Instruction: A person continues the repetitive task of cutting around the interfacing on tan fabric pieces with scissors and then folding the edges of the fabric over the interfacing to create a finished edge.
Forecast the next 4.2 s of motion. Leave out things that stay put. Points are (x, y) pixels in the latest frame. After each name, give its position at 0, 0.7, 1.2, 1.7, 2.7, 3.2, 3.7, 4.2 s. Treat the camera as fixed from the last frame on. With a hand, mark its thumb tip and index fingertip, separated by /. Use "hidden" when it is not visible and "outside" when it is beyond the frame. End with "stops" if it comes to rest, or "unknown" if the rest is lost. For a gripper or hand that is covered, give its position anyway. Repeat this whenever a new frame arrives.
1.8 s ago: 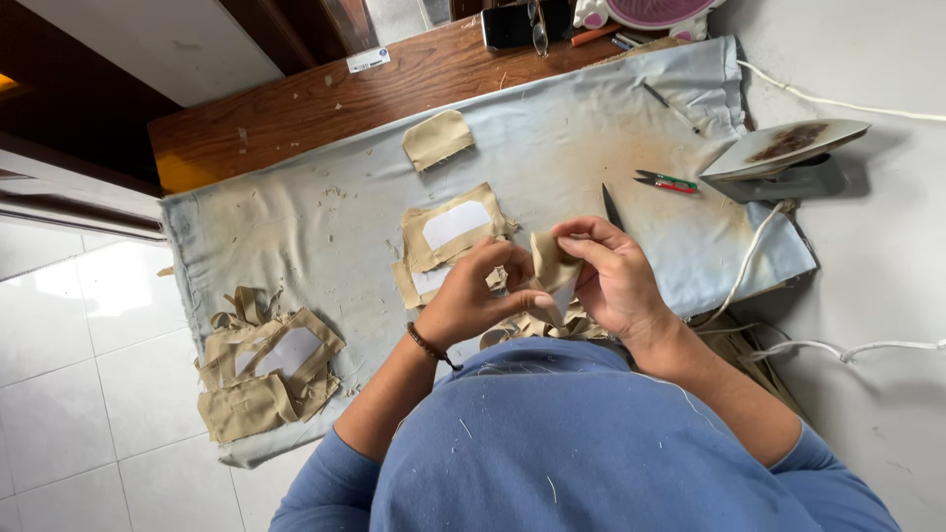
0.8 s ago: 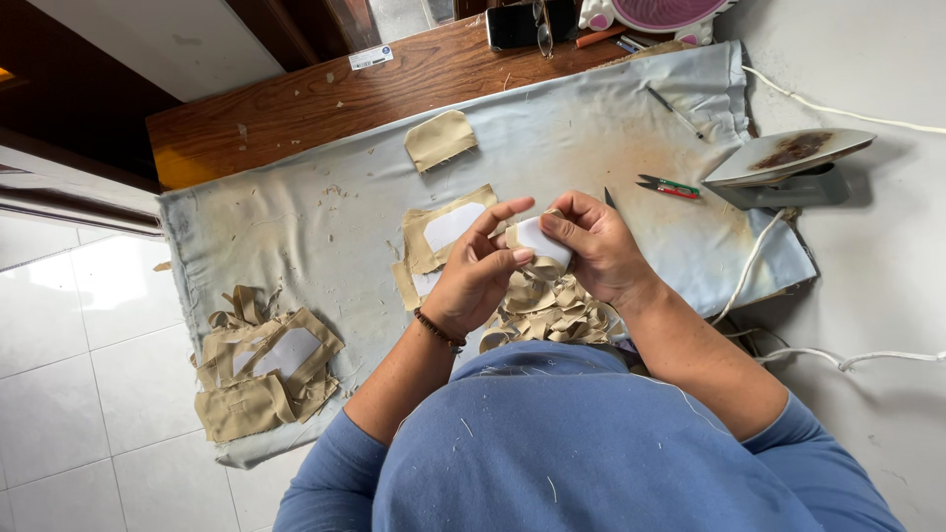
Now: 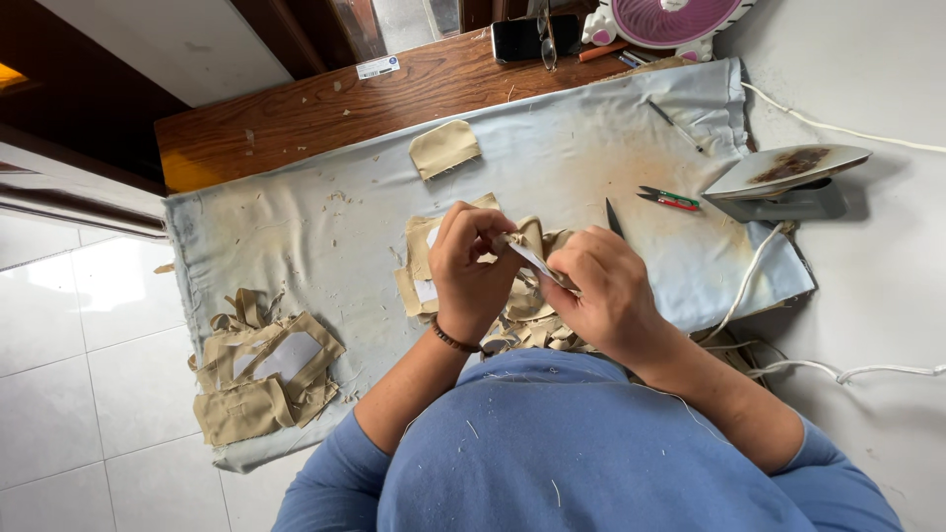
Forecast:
tan fabric flap with rounded corners: (534, 257) (557, 237) (572, 262) (551, 255) (542, 240) (548, 251) (546, 285) (533, 252)
left hand: (504, 242)/(512, 237) (549, 271)/(558, 264) (547, 253)/(542, 247) (513, 237)/(512, 239) (563, 287)/(536, 211) (537, 248)/(541, 243) (539, 265)/(539, 264) (516, 263)/(498, 241)
right hand: (534, 270)/(549, 277) (557, 237)/(563, 232) (562, 231)/(564, 222) (599, 220)/(609, 217) (576, 241)/(574, 256) (572, 239)/(592, 206) (542, 276)/(546, 261) (576, 226)/(573, 235)

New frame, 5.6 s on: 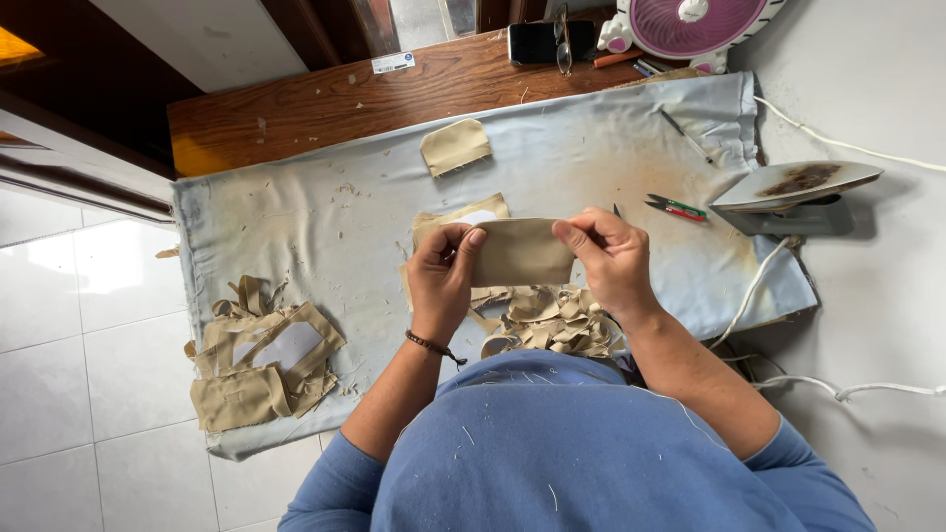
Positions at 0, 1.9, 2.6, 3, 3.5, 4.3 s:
tan fabric flap with rounded corners: (519, 251) (458, 149) stops
tan fabric piece with white interfacing: (464, 217) (464, 217) (464, 217) (464, 217) (457, 238) (501, 269)
right hand: (559, 231)/(564, 244) (485, 150)/(494, 140) (483, 211)/(488, 199) (496, 221)/(495, 209) (497, 221)/(500, 221) (641, 312)/(651, 307)

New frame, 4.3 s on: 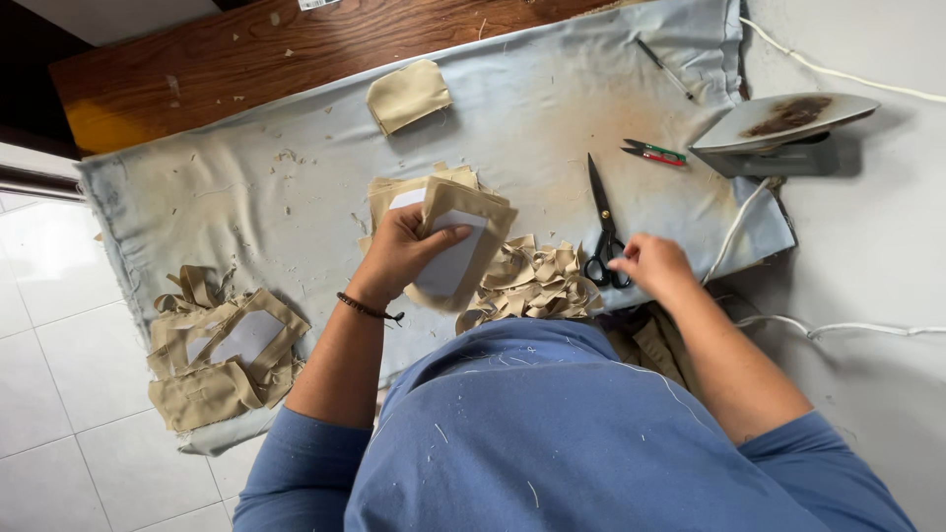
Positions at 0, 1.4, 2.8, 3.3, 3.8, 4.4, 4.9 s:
tan fabric piece with white interfacing: (460, 248) (468, 266) (470, 267) (475, 276) (457, 278) (448, 283) (451, 296)
large black scissors: (606, 225) (586, 286) (578, 284) (574, 289) (581, 301) (591, 311) (577, 308)
left hand: (475, 243)/(465, 234) (497, 262)/(487, 251) (501, 268)/(492, 254) (506, 277)/(497, 262) (484, 270)/(476, 262) (485, 279)/(481, 250) (483, 295)/(488, 237)
right hand: (618, 268)/(628, 261) (595, 334)/(616, 323) (586, 334)/(617, 324) (579, 335)/(608, 327) (593, 352)/(615, 339) (610, 360)/(629, 353) (594, 357)/(615, 346)

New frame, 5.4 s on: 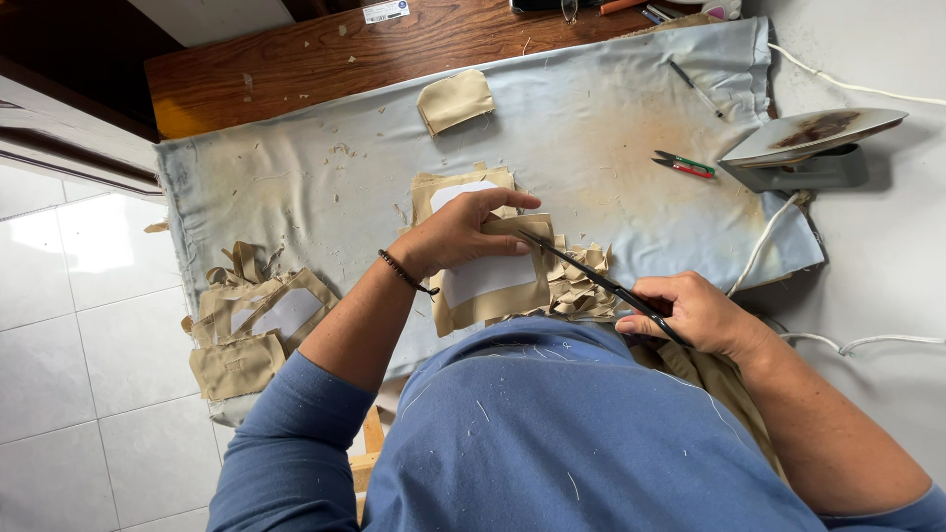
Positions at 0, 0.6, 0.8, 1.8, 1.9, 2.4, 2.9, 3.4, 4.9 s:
tan fabric piece with white interfacing: (492, 272) (494, 276) (494, 271) (520, 278) (526, 280) (552, 255) (527, 195) stops
large black scissors: (606, 284) (604, 287) (604, 284) (623, 286) (629, 284) (671, 203) (629, 220) (621, 268) (615, 263)
left hand: (526, 259)/(536, 211) (528, 257)/(535, 207) (528, 257)/(534, 205) (567, 274)/(567, 201) (571, 277)/(573, 201) (514, 232)/(552, 196) (545, 216)/(540, 193) (561, 224)/(545, 198) (565, 235)/(550, 202)
right hand: (623, 334)/(647, 331) (619, 337)/(644, 332) (619, 336)/(646, 332) (624, 331)/(645, 333) (621, 325)/(639, 325) (590, 265)/(616, 263) (588, 279)/(601, 289) (617, 320)/(640, 317) (606, 315)/(633, 318)

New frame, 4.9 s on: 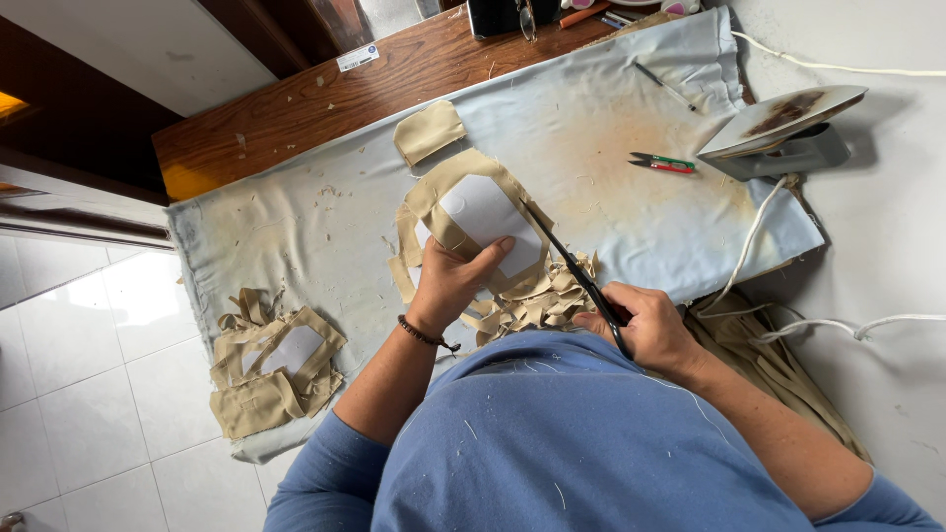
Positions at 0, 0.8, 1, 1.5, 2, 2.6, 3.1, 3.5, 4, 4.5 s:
tan fabric piece with white interfacing: (479, 217) (493, 217) (500, 226) (505, 228) (499, 238) (506, 239) (508, 242) (497, 256) (499, 271) (500, 272)
large black scissors: (581, 275) (580, 269) (579, 268) (575, 261) (591, 277) (596, 276) (591, 272) (594, 278) stops
left hand: (519, 256)/(503, 226) (495, 220)/(496, 212) (505, 230)/(505, 220) (513, 235)/(511, 224) (508, 226)/(506, 227) (517, 220)/(516, 224) (516, 225)/(515, 228) (515, 239)/(512, 238) (526, 258)/(526, 250) (528, 255)/(525, 251)
right hand: (577, 328)/(605, 328) (577, 321)/(604, 323) (573, 323)/(601, 320) (571, 319)/(597, 318) (587, 330)/(608, 328) (594, 326)/(618, 327) (588, 323)/(614, 324) (609, 334)/(629, 328) (620, 331)/(644, 321) (619, 330)/(643, 326)

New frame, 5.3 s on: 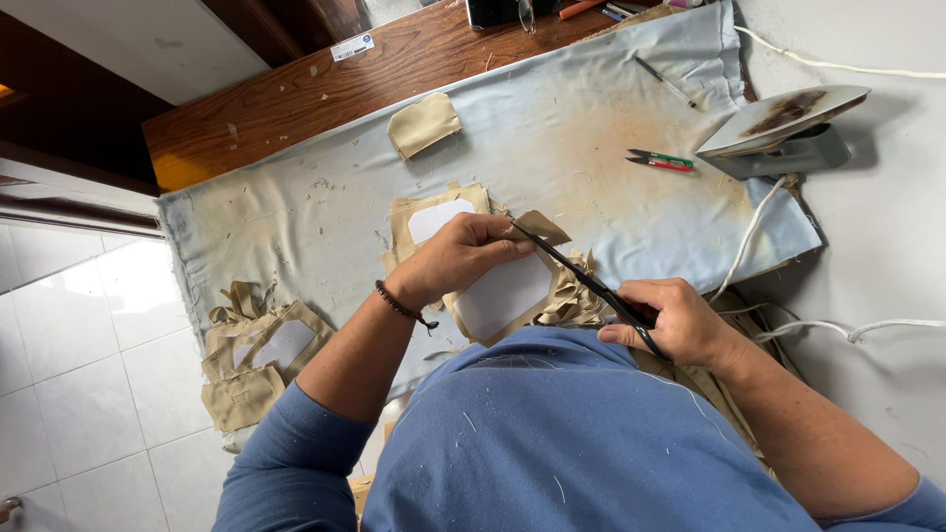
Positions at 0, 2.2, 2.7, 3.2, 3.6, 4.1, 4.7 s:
tan fabric piece with white interfacing: (500, 284) (473, 220) (490, 221) (484, 227) (512, 240) (476, 263) (467, 277)
large black scissors: (588, 281) (626, 215) stops
left hand: (527, 254)/(529, 261) (422, 201)/(436, 199) (438, 201)/(449, 207) (438, 207)/(445, 208) (490, 242)/(493, 245) (491, 256)/(469, 253) (468, 258)/(455, 227)
right hand: (602, 339)/(627, 329) (521, 475)/(538, 468) unknown

